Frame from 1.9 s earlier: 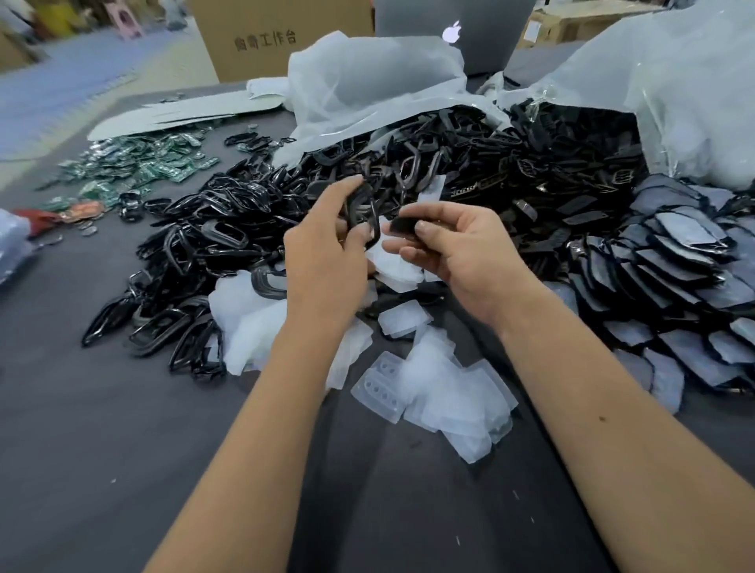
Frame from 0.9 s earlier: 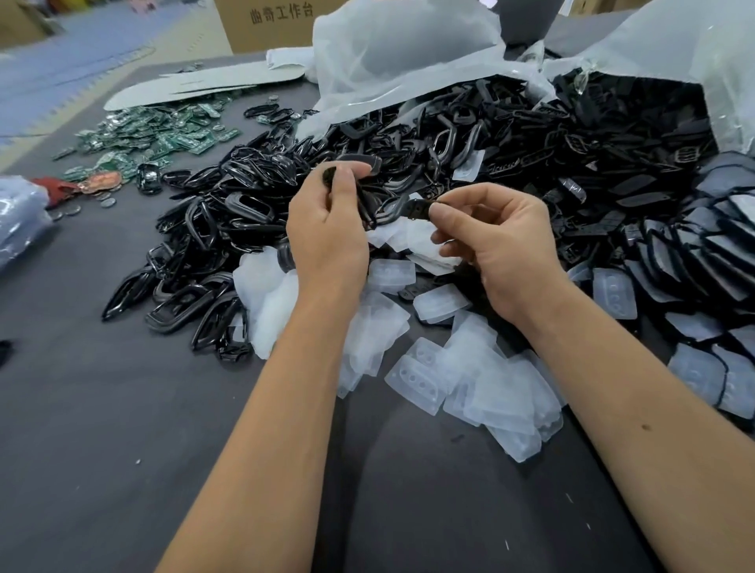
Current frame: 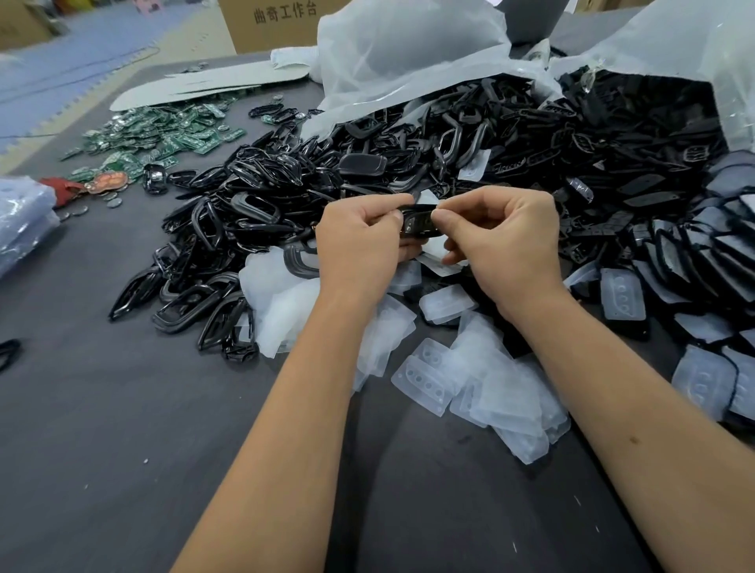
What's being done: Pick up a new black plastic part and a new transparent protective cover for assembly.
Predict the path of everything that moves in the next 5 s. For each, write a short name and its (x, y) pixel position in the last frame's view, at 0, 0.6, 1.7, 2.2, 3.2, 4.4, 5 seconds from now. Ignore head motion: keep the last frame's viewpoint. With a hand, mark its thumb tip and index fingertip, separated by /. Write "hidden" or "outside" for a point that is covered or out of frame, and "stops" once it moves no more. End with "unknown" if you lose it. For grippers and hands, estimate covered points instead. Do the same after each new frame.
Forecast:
glossy black plastic frame: (416, 221) (423, 211) (356, 188) (399, 215) (422, 222) (427, 221) (434, 214)
small black button insert: (421, 221) (426, 211) (361, 186) (403, 215) hidden hidden hidden
translucent protective cover: hidden hidden (431, 222) (434, 203) (426, 220) (428, 221) (434, 214)
left hand: (390, 220)/(412, 204) (416, 225)/(418, 207) (358, 198)/(354, 187) (401, 220)/(402, 201) (405, 197)/(428, 206) (421, 226)/(425, 205) (429, 226)/(434, 202)
right hand: (436, 216)/(439, 214) (435, 216)/(440, 216) (415, 225)/(413, 212) (451, 193)/(459, 183) (439, 205)/(455, 208) (443, 203)/(466, 210) (440, 214)/(450, 212)

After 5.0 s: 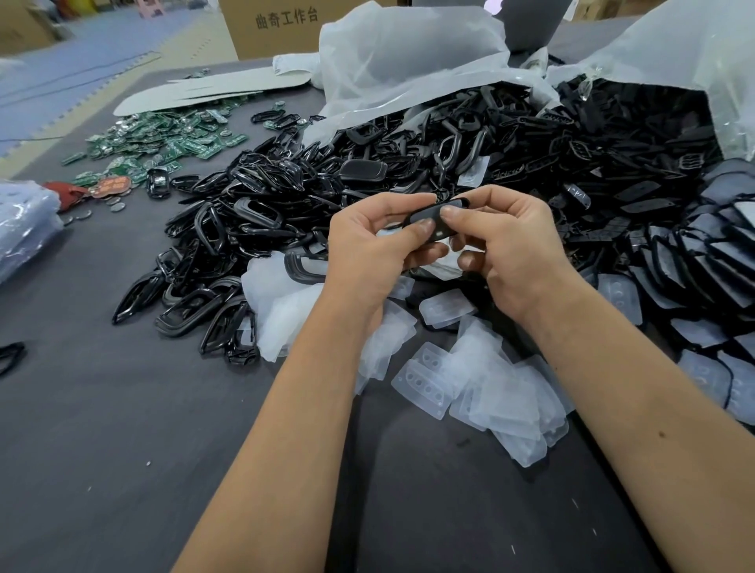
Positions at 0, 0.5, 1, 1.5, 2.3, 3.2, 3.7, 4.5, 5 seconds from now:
glossy black plastic frame: (434, 220) (432, 223) (428, 230) (431, 230) (423, 199) (423, 215) (432, 217) (652, 163) outside
small black button insert: hidden hidden hidden hidden (425, 202) (425, 215) (434, 217) (653, 163) hidden
left hand: (428, 232)/(434, 208) (425, 234)/(431, 212) (424, 239)/(428, 217) (415, 227)/(428, 214) (406, 203)/(420, 208) (410, 210)/(418, 205) (419, 209)/(426, 208) (608, 182)/(629, 170) outside
right hand: (439, 220)/(450, 218) (436, 220)/(439, 219) (443, 218)/(444, 221) (450, 221)/(444, 227) (439, 203)/(435, 211) (442, 225)/(432, 210) (453, 225)/(439, 199) (668, 187)/(664, 159) outside

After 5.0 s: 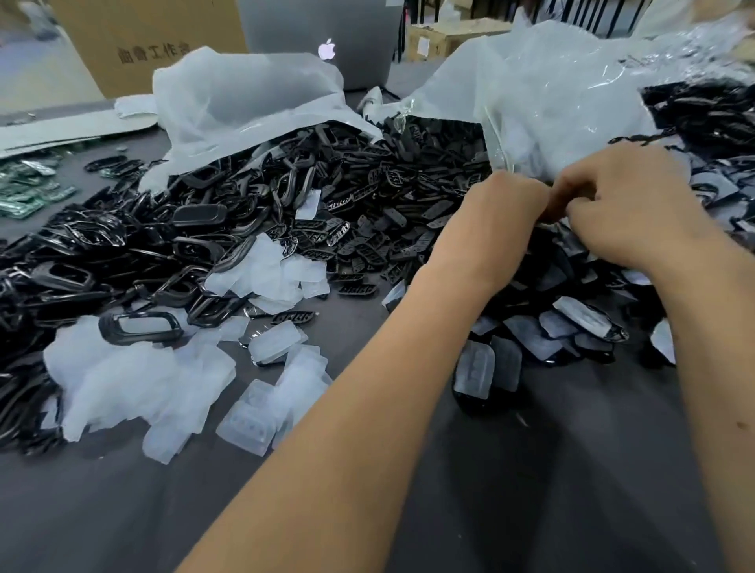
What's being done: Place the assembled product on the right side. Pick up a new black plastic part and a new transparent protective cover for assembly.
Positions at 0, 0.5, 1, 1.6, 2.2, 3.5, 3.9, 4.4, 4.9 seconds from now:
glossy black plastic frame: hidden hidden hidden (212, 273) (241, 278) (240, 270) (217, 258) (201, 255) (206, 251)
small black button insert: hidden hidden (289, 231) (246, 262) (247, 274) (242, 269) (220, 258) (206, 253) (209, 250)
translucent protective cover: (248, 421) (248, 421) (248, 421) (248, 421) (248, 421) (248, 421) (248, 421) (250, 428) (263, 287)
left hand: (499, 214)/(536, 208) (318, 231)/(333, 218) (199, 222)/(212, 233) (188, 267)/(207, 257) (216, 273)/(232, 261) (237, 282)/(232, 260) (213, 270)/(206, 249) (200, 267)/(189, 250) (207, 271)/(196, 248)
right hand: (585, 211)/(543, 217) (387, 234)/(362, 225) (294, 248)/(292, 229) (247, 279)/(238, 240) (265, 273)/(242, 264) (250, 271)/(262, 272) (231, 258)/(262, 254) (245, 428)/(251, 386) (254, 286)/(255, 285)

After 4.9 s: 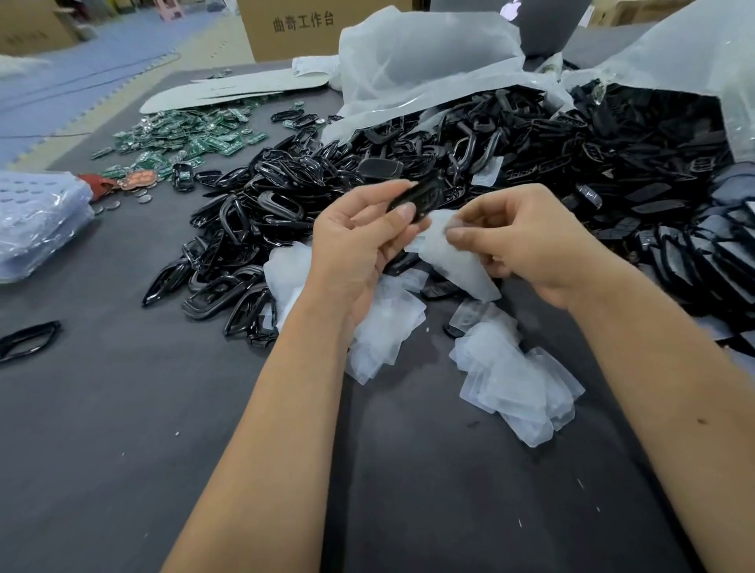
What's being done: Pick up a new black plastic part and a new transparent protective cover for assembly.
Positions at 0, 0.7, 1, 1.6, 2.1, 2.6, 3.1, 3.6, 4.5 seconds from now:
glossy black plastic frame: (416, 198) (415, 199) (422, 207) (419, 203) (423, 215) (430, 220) (421, 220) (432, 223) (441, 224)
small black button insert: (420, 197) (419, 198) (427, 207) (422, 204) (428, 215) (429, 220) hidden hidden hidden
translucent protective cover: (460, 242) (478, 193) (472, 187) (482, 190) (446, 196) (448, 216) (444, 213) (440, 223) (444, 223)
left hand: (412, 218)/(409, 193) (409, 211)/(404, 189) (416, 221)/(412, 201) (413, 218)/(406, 205) (414, 225)/(414, 202) (425, 230)/(427, 210) (424, 231)/(425, 207) (416, 242)/(435, 207) (429, 228)/(429, 213)
right hand: (446, 241)/(451, 240) (489, 183)/(492, 186) (493, 170)/(477, 183) (470, 199)/(499, 202) (456, 193)/(462, 198) (445, 210)/(457, 216) (455, 208)/(449, 198) (448, 207)/(456, 213) (442, 210)/(465, 214)

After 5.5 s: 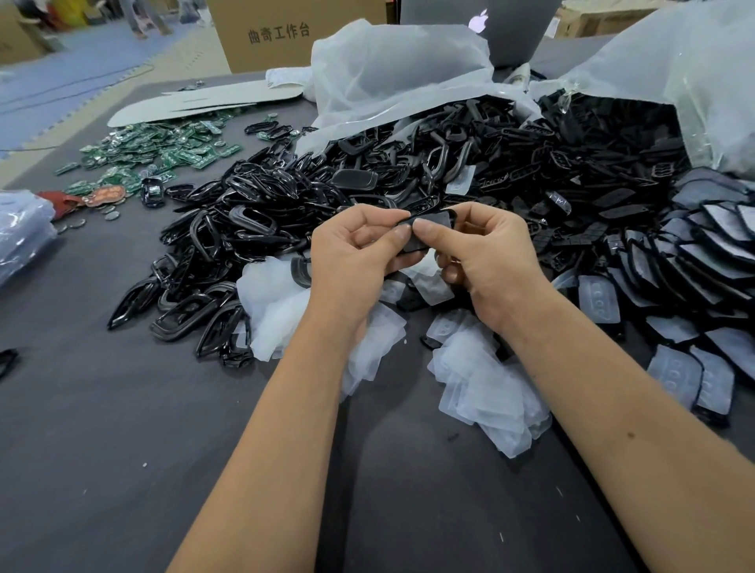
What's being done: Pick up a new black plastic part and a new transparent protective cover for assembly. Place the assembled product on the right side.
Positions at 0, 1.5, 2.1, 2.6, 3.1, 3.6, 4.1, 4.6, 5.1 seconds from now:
glossy black plastic frame: (427, 229) (415, 240) (399, 228) (399, 210) (404, 220) (420, 226) (465, 239) (749, 191) hidden
small black button insert: hidden hidden hidden (402, 212) (406, 221) (422, 227) (467, 239) (751, 191) hidden
translucent protective cover: (431, 228) (417, 240) (400, 225) hidden hidden hidden hidden hidden hidden
left hand: (404, 235)/(404, 227) (408, 245)/(408, 234) (374, 204)/(395, 223) (384, 216)/(398, 213) (390, 224)/(403, 220) (402, 227)/(416, 220) (435, 258)/(452, 240) (701, 213)/(734, 186) (533, 209)/(538, 207)
right hand: (414, 228)/(431, 230) (427, 216)/(436, 236) (415, 238)/(415, 227) (425, 230)/(414, 205) (427, 235)/(417, 209) (439, 230)/(429, 200) (487, 247)/(467, 228) outside/(742, 178) (651, 189)/(636, 187)

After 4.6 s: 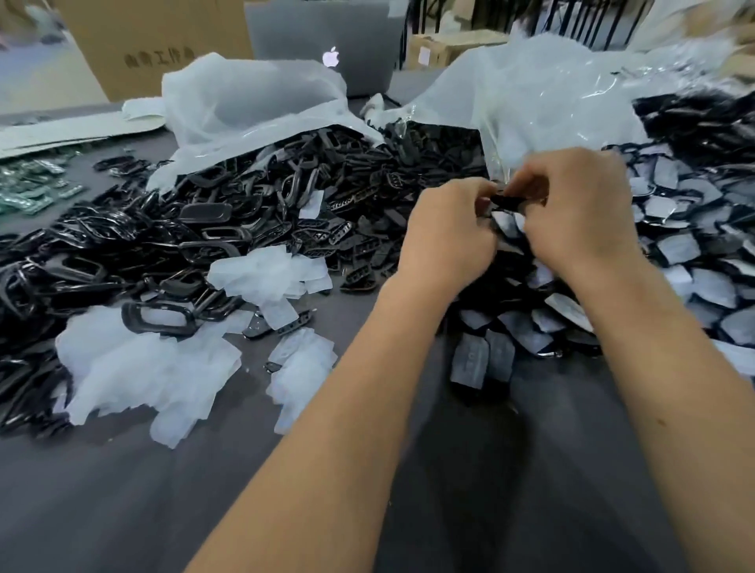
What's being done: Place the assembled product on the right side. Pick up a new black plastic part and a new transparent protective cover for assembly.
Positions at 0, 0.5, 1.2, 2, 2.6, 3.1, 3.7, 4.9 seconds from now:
glossy black plastic frame: hidden hidden (174, 237) (213, 246) (234, 252) (258, 254) (268, 246) (277, 264)
small black button insert: hidden hidden (338, 214) (285, 250) (288, 247) (266, 250) (270, 246) (281, 263)
left hand: (479, 221)/(499, 197) (358, 229)/(366, 226) (178, 242)/(173, 232) (216, 272)/(194, 216) (218, 249)/(206, 254) (248, 263)/(245, 266) (240, 256)/(243, 255) (265, 271)/(265, 269)
right hand: (532, 206)/(502, 191) (441, 205)/(428, 204) (321, 218)/(322, 224) (295, 244)/(279, 239) (291, 245)/(279, 234) (264, 239)/(279, 242) (273, 242)/(302, 231) (279, 268)/(309, 240)

